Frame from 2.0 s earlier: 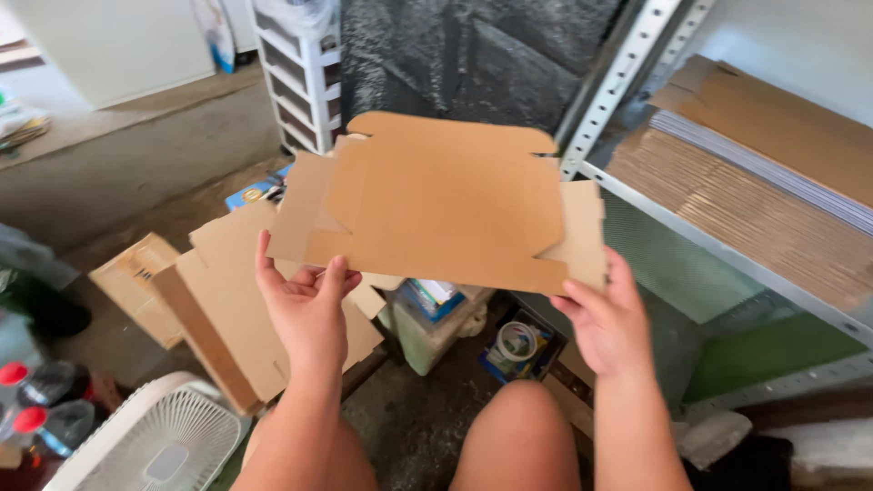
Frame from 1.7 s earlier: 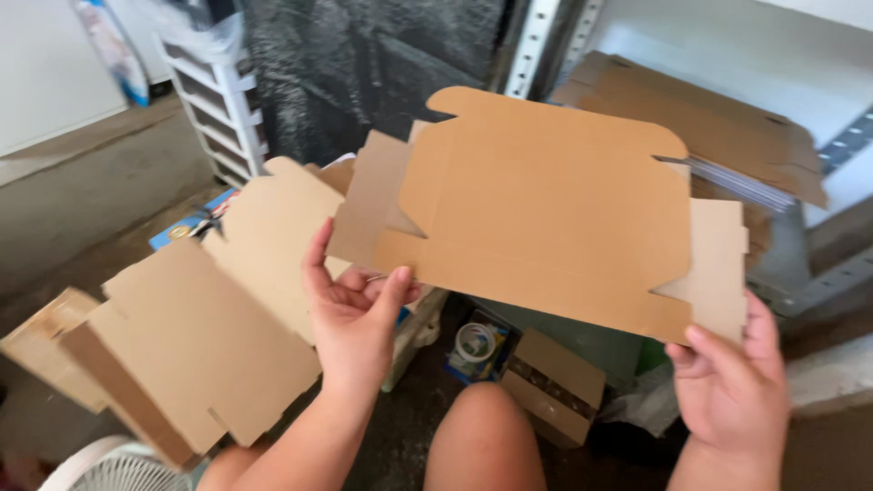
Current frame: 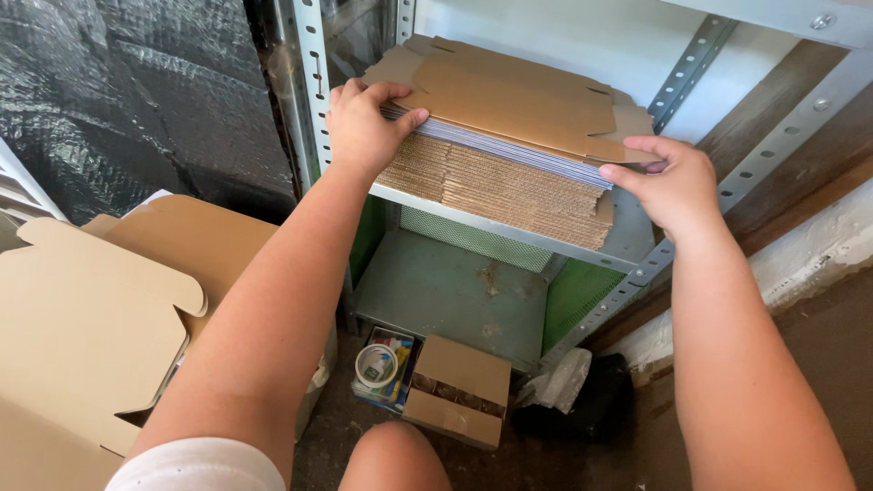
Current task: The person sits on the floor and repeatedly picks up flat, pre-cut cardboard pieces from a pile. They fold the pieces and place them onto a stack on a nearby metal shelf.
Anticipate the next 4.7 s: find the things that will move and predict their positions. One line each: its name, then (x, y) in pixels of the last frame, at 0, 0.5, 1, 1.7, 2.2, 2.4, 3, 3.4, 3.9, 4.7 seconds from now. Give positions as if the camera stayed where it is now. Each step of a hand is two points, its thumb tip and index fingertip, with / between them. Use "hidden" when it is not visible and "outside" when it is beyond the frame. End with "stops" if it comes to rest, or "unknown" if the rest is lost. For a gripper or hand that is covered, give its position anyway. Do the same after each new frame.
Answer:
flat brown die-cut cardboard box blank: (513, 102) (512, 102) (167, 145) stops
flat brown die-cut cardboard box blank: (68, 355) (68, 355) (68, 355) (68, 355) (68, 355) (85, 376) (82, 375) (73, 380) (28, 411) outside
left hand: (426, 112)/(407, 91) (422, 112)/(405, 95) (377, 122)/(353, 79) (29, 431)/(13, 421) (32, 470)/(11, 457) (36, 467)/(11, 459) (42, 469)/(14, 462) (39, 473)/(15, 464) outside outside
right hand: (603, 168)/(623, 143) (599, 168)/(622, 153) (600, 158)/(639, 121) (271, 283)/(267, 267) (182, 303)/(197, 272) (193, 301)/(205, 270) (151, 307)/(158, 282) (76, 365)/(113, 321) (19, 452)/(32, 435) outside/(76, 462)

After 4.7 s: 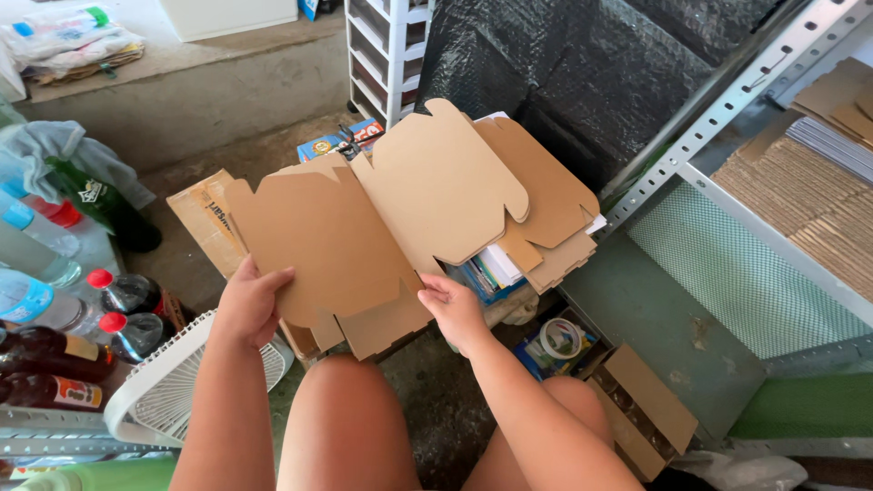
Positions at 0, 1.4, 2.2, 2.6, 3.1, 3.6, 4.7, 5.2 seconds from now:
flat brown die-cut cardboard box blank: (325, 248) (401, 233) (421, 231) (444, 242) (541, 235) outside outside outside
left hand: (297, 268)/(283, 242) (363, 269)/(346, 258) (335, 231)/(319, 212) (362, 244)/(333, 219) (438, 243)/(412, 202) (760, 249)/(695, 179) outside outside
right hand: (418, 294)/(424, 275) (503, 241)/(491, 239) (497, 269)/(515, 256) (530, 284)/(555, 258) (668, 307)/(732, 264) outside outside outside

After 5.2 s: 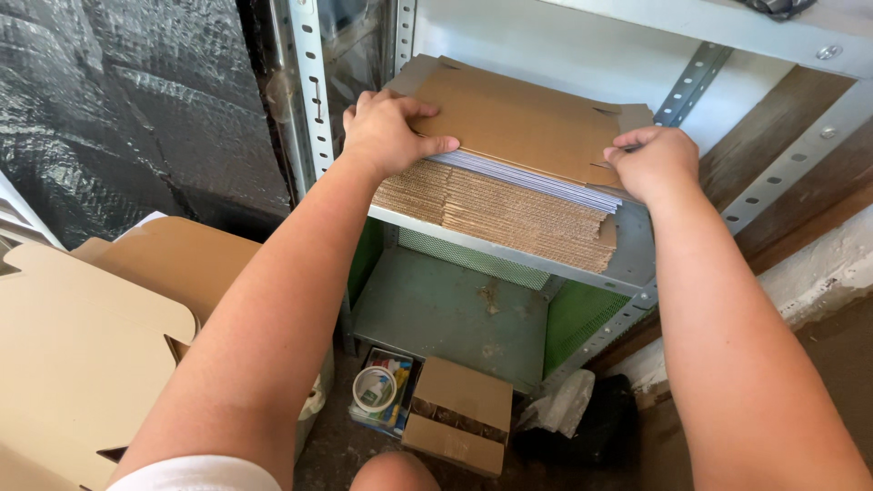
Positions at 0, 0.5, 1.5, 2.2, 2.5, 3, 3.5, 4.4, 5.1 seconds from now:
flat brown die-cut cardboard box blank: (521, 123) (515, 115) (300, 141) stops
flat brown die-cut cardboard box blank: (68, 375) (68, 375) (68, 375) (68, 375) (68, 375) (68, 375) (59, 413) (48, 417) (44, 416)
left hand: (457, 147)/(433, 112) (457, 144)/(434, 117) (371, 197)/(351, 161) outside outside outside outside (135, 364)/(108, 345) (175, 337)/(155, 334)
right hand: (613, 153)/(615, 144) (552, 171)/(552, 155) (520, 169)/(525, 154) (243, 338)/(241, 324) (169, 376)/(179, 330) (169, 344)/(183, 314) (175, 345)/(189, 314) (162, 351)/(166, 313) (174, 335)/(173, 310)

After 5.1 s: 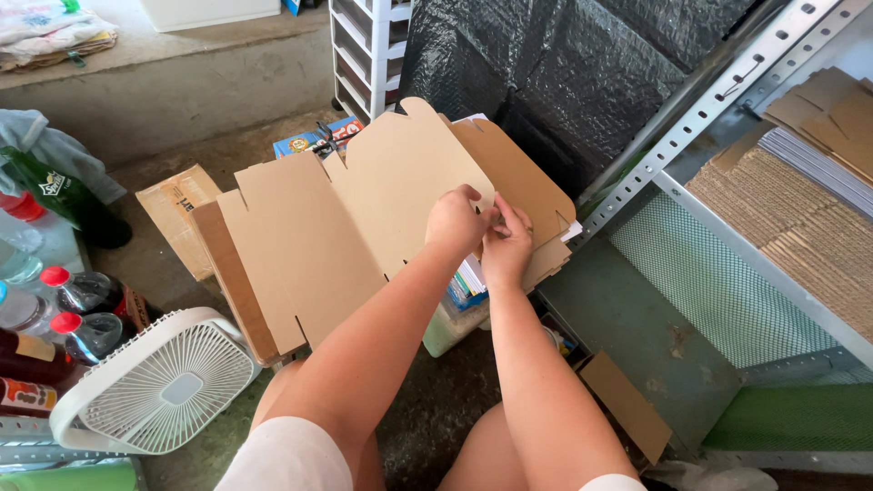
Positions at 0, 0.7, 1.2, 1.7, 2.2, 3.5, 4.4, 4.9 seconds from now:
flat brown die-cut cardboard box blank: (355, 221) (354, 223) (345, 228) (313, 239) (289, 255) (318, 260) (440, 217) (413, 219)
left hand: (496, 217)/(479, 208) (447, 195)/(442, 197) (401, 193)/(390, 205) (294, 275)/(263, 256) (238, 295)/(234, 306) (238, 284)/(240, 297) (362, 271)/(364, 274) (333, 271)/(324, 270)
right hand: (488, 215)/(499, 197) (482, 221)/(496, 205) (503, 217)/(513, 202) (378, 288)/(400, 257) (372, 306)/(380, 282) (391, 280)/(390, 266) (383, 264)/(401, 253) (504, 257)/(514, 261)

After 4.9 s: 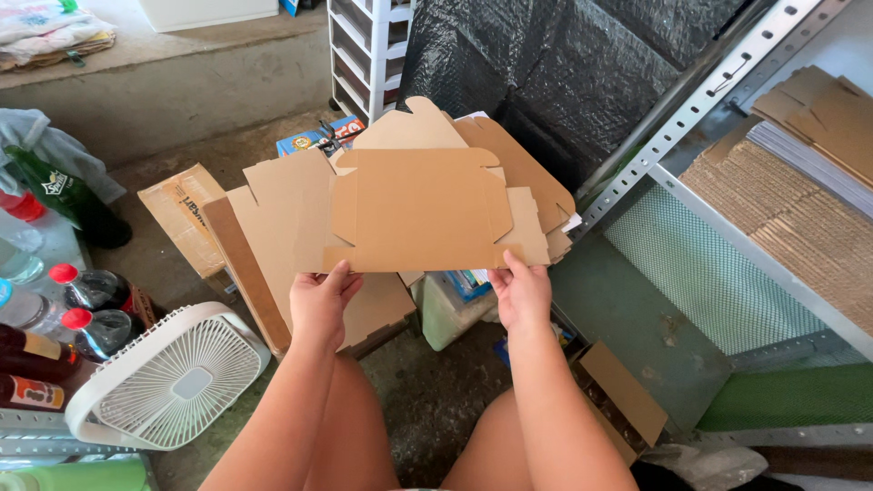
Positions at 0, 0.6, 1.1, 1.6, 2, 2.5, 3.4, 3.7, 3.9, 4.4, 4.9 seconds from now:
flat brown die-cut cardboard box blank: (420, 211) (469, 208) (830, 233) outside outside outside outside outside (785, 109) stops
left hand: (344, 262)/(334, 261) (381, 253)/(362, 242) (671, 253)/(633, 200) outside (867, 125)/(863, 102) (841, 145)/(835, 124) (838, 143)/(828, 124) (819, 145)/(822, 109) (793, 146)/(800, 106) (433, 216)/(432, 206) (374, 263)/(367, 253)
right hand: (508, 246)/(518, 251) (582, 284)/(603, 264) outside outside outside outside outside outside outside (715, 226)/(729, 218) (502, 235)/(517, 211)

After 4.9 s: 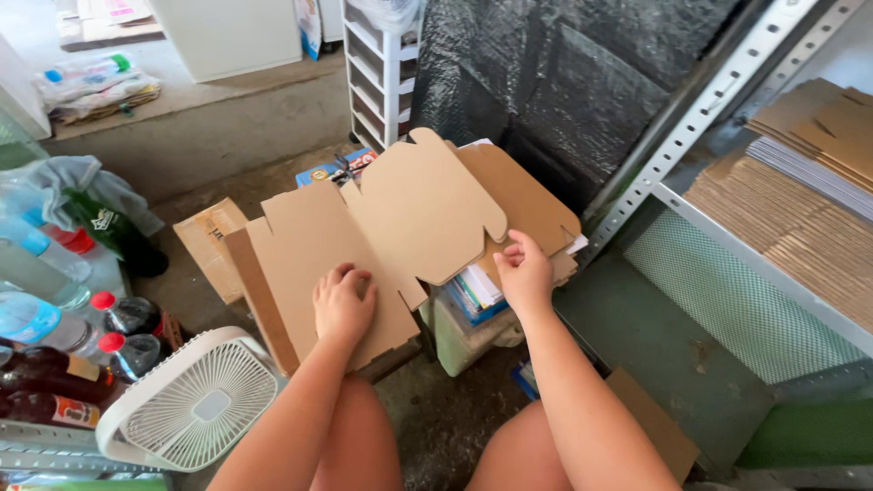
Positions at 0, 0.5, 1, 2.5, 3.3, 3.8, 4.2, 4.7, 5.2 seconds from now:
flat brown die-cut cardboard box blank: (371, 243) (371, 243) (374, 244) (311, 272) (324, 279) (329, 281) (347, 257) (408, 234) (424, 237)
left hand: (373, 287)/(367, 277) (374, 289)/(366, 281) (374, 289)/(365, 282) (210, 260)/(267, 265) (266, 291)/(267, 292) (269, 293)/(267, 297) (282, 283)/(277, 286) (345, 248)/(340, 246) (374, 252)/(358, 249)
right hand: (497, 257)/(511, 234) (494, 237)/(509, 216) (489, 237)/(508, 218) (379, 327)/(367, 291) (387, 305)/(399, 285) (391, 312)/(397, 283) (422, 291)/(418, 257) (490, 249)/(487, 214) (460, 264)/(482, 256)

